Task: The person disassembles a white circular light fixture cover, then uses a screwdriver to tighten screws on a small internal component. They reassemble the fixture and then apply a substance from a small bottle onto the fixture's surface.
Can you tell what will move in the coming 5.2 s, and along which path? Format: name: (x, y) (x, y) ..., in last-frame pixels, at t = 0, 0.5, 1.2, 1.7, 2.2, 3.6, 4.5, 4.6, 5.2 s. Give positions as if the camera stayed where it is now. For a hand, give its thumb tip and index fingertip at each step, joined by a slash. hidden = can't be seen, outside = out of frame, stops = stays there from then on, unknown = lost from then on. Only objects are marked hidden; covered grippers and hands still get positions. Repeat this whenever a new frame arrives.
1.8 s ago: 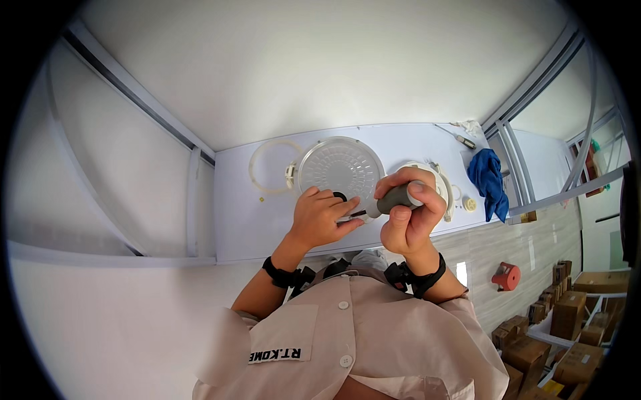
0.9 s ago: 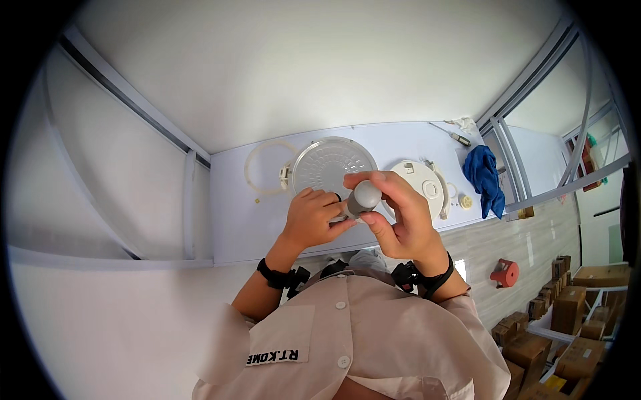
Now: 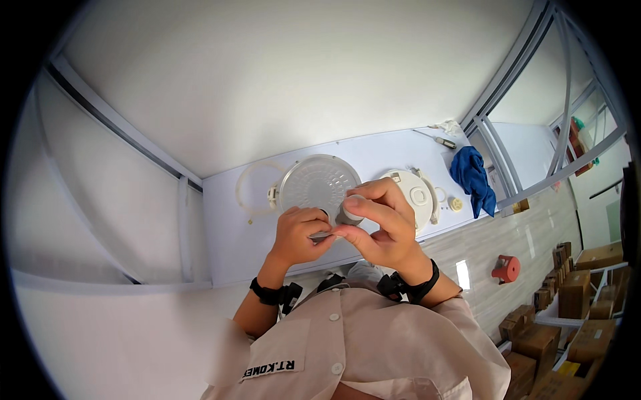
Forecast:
grey-handled screwdriver: (350, 212) (341, 214) (339, 216) (337, 220) (341, 215) (348, 212) (357, 209) (355, 208) (358, 201)
right hand: (342, 227)/(343, 196) (337, 228)/(333, 194) (334, 234)/(330, 200) (332, 234)/(326, 201) (342, 227)/(333, 195) (337, 226)/(342, 169) (350, 225)/(358, 178) (348, 229)/(357, 177) (346, 222)/(358, 160)

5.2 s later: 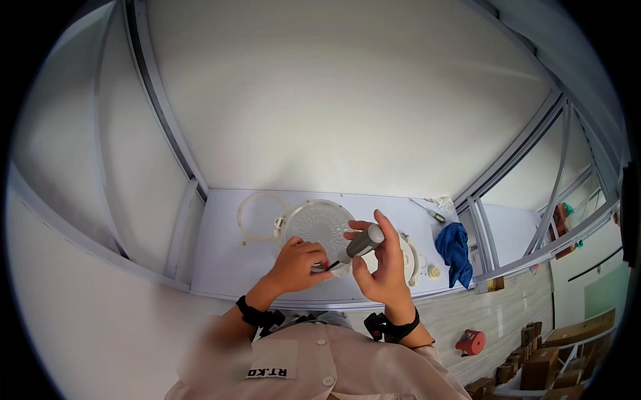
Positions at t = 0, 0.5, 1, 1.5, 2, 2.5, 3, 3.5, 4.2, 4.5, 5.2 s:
grey-handled screwdriver: (360, 245) (353, 249) (351, 248) (351, 241) (379, 245) (448, 241) (468, 226) (474, 222) (471, 228) (472, 228) (455, 221)
left hand: (327, 274)/(321, 270) (324, 275)/(322, 271) (328, 274)/(319, 270) (329, 274)/(319, 270) (337, 269)/(330, 263) (387, 258)/(383, 252) (413, 251)/(409, 247) (396, 257)/(392, 255) (380, 260)/(379, 254) (380, 262)/(378, 253) (382, 251)/(386, 249)
right hand: (345, 261)/(368, 212) (337, 264)/(366, 213) (345, 260)/(362, 213) (340, 257)/(365, 211) (365, 258)/(407, 225) (433, 251)/(477, 229) (460, 232)/(486, 212) (467, 225)/(489, 209) (465, 232)/(485, 212) (465, 232)/(484, 212) (451, 228)/(464, 203)

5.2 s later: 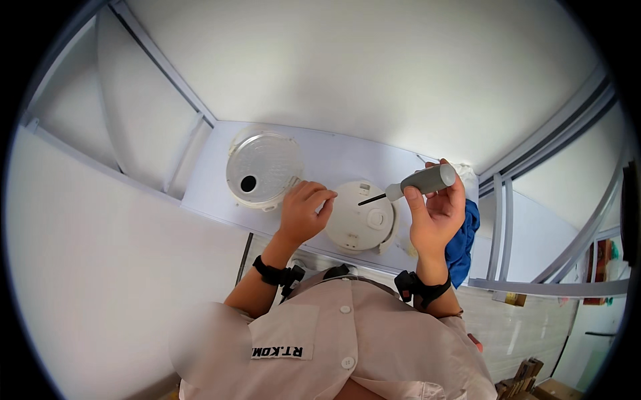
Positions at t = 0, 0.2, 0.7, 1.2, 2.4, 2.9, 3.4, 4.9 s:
grey-handled screwdriver: (415, 184) (384, 177) (318, 169) (294, 171) (273, 179) (268, 180) (259, 175) (248, 171)
left hand: (329, 198)/(331, 196) (311, 200)/(312, 197) (291, 196)/(286, 189) (280, 197)/(277, 194) (278, 202)/(275, 197) stops
right hand: (404, 190)/(440, 162) (373, 186)/(408, 152) (308, 181)/(338, 143) (282, 182)/(310, 146) (261, 189)/(285, 158) (261, 191)/(274, 157) (252, 183)/(258, 155) (246, 182)/(243, 153)

